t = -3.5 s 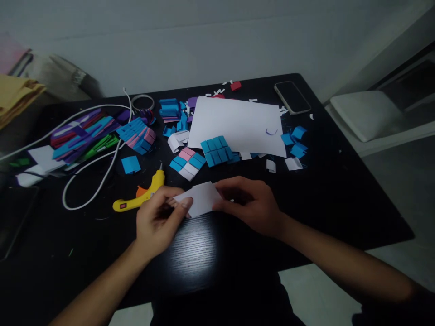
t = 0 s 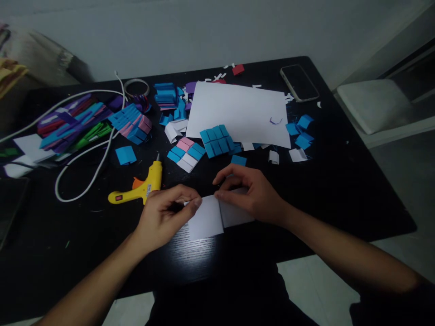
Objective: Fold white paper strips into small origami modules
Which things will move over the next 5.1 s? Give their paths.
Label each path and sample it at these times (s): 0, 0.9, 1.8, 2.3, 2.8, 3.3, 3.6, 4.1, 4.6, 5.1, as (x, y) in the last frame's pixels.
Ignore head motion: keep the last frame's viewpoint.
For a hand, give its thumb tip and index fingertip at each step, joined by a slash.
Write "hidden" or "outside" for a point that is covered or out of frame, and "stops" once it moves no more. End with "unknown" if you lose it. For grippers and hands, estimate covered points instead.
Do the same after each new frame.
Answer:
small white paper rectangle: (205, 216) (197, 198) hidden hidden hidden hidden hidden hidden hidden hidden
larger white paper strip: (236, 210) (223, 178) (223, 185) (215, 192) (207, 194) (198, 193) (194, 187) (193, 186) (197, 192) (194, 193)
left hand: (199, 200)/(198, 204) (183, 187)/(185, 189) (201, 199)/(202, 205) (198, 195)/(199, 202) (202, 196)/(197, 206) (198, 195)/(202, 190) (194, 189)/(198, 185) (198, 192)/(199, 188) (198, 198)/(201, 195) (198, 198)/(198, 197)
right hand: (214, 196)/(214, 185) (208, 198)/(207, 183) (213, 187)/(218, 171) (206, 195)/(214, 174) (208, 201)/(215, 178) (210, 195)/(220, 177) (207, 203)/(213, 184) (211, 196)/(213, 191) (209, 196)/(213, 193) (209, 200)/(212, 198)

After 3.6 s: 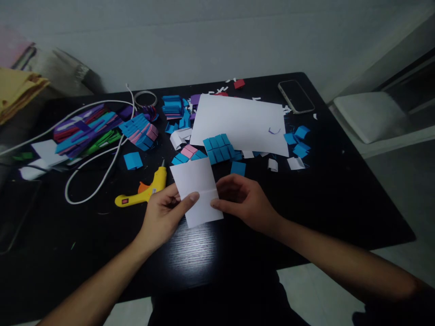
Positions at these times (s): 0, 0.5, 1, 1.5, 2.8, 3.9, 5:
small white paper rectangle: hidden hidden hidden hidden (207, 183) hidden (209, 202)
larger white paper strip: (197, 192) (197, 190) (200, 196) (197, 197) (199, 194) (201, 178) (225, 203)
left hand: (197, 194)/(201, 190) (201, 196)/(202, 193) (201, 203)/(204, 199) (200, 203)/(200, 202) (198, 198)/(198, 206) (195, 193)/(194, 201) (208, 220)/(205, 184)
right hand: (210, 207)/(215, 189) (213, 200)/(215, 195) (212, 201)/(215, 198) (211, 205)/(215, 202) (213, 207)/(219, 201) (228, 181)/(228, 202) (221, 196)/(222, 193)

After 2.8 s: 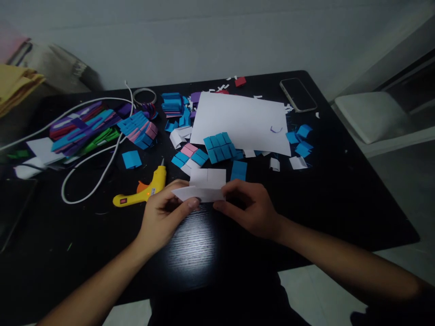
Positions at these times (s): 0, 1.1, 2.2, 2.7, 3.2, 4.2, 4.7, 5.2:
small white paper rectangle: (208, 182) hidden (210, 201) hidden hidden (214, 186) (207, 189) (194, 185)
larger white paper strip: (199, 194) (202, 177) (226, 203) (201, 189) (202, 188) (209, 200) (199, 195) (192, 191)
left hand: (199, 198)/(198, 206) (196, 193)/(195, 201) (209, 220)/(206, 184) (196, 193)/(199, 207) (198, 194)/(200, 208) (206, 213)/(209, 210) (207, 202)/(209, 197) (203, 197)/(199, 194)
right hand: (214, 207)/(220, 201) (229, 181)/(229, 202) (222, 196)/(223, 192) (214, 197)/(215, 187) (220, 192)/(217, 182) (208, 212)/(218, 184) (211, 209)/(214, 178) (212, 196)/(212, 193)

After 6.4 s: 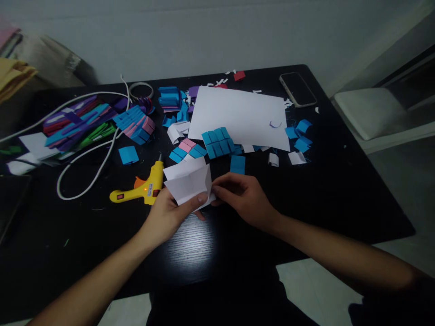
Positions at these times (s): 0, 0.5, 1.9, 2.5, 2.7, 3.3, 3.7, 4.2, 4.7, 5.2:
small white paper rectangle: (186, 175) (184, 172) (193, 169) (195, 170) (196, 170) (195, 165) (193, 169) stops
larger white paper strip: (191, 188) (190, 189) (194, 186) (201, 179) (201, 178) (199, 180) (211, 186) (210, 188) (207, 191) (203, 193)
left hand: (209, 195)/(205, 192) (208, 195)/(206, 196) (204, 190)/(193, 182) (204, 193)/(207, 186) (205, 195)/(209, 186) (203, 196)/(207, 186) (200, 197)/(207, 190) (200, 199)/(204, 197) (204, 195)/(190, 174) (208, 197)/(187, 170)
right hand: (208, 192)/(210, 188) (208, 195)/(208, 185) (209, 198)/(209, 182) (210, 191)/(210, 181) (211, 188)/(210, 181) (209, 206)/(210, 179) (213, 189)/(212, 178) (213, 189)/(211, 177) (212, 191)/(210, 175) (211, 195)/(208, 177)

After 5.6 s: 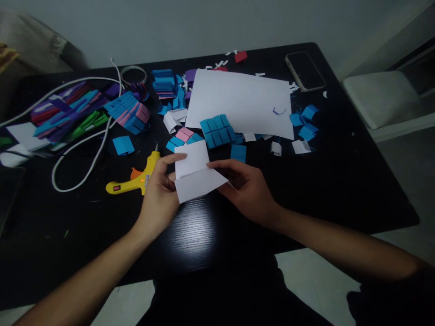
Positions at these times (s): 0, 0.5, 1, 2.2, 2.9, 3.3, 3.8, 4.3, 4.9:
larger white paper strip: (202, 183) (206, 180) (208, 179) (208, 178) (210, 177) (209, 177) (210, 180) (209, 179) (220, 176)
left hand: (204, 185)/(185, 159) (206, 186)/(187, 160) (206, 183)/(191, 161) (205, 183)/(193, 167) (204, 190)/(204, 186) (201, 190)/(203, 186) (205, 191)/(207, 185) (205, 190)/(206, 184) (210, 208)/(219, 189)
right hand: (209, 185)/(207, 168) (205, 181)/(212, 165) (207, 181)/(214, 166) (204, 185)/(212, 170) (207, 185)/(216, 164) (207, 184)/(218, 164) (207, 185)/(216, 167) (207, 186)/(216, 167) (214, 169)/(220, 163)

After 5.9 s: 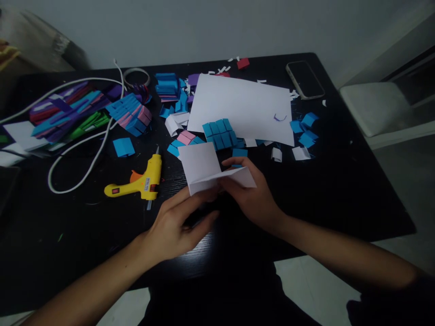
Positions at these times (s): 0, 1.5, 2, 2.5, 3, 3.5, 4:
larger white paper strip: (222, 180) (215, 187) (213, 187) (211, 190) (213, 188) (212, 177) (206, 179)
left hand: (212, 215)/(221, 192) (206, 196)/(205, 202) (208, 192)/(205, 204) (210, 195)/(196, 173) (211, 193)/(194, 170) (190, 186)/(182, 164) (194, 201)/(182, 166)
right hand: (215, 178)/(225, 166) (210, 188)/(220, 174) (213, 185)/(222, 171) (214, 187)/(218, 179) (212, 185)/(214, 181) (209, 187)/(215, 175) (216, 182)/(216, 172)

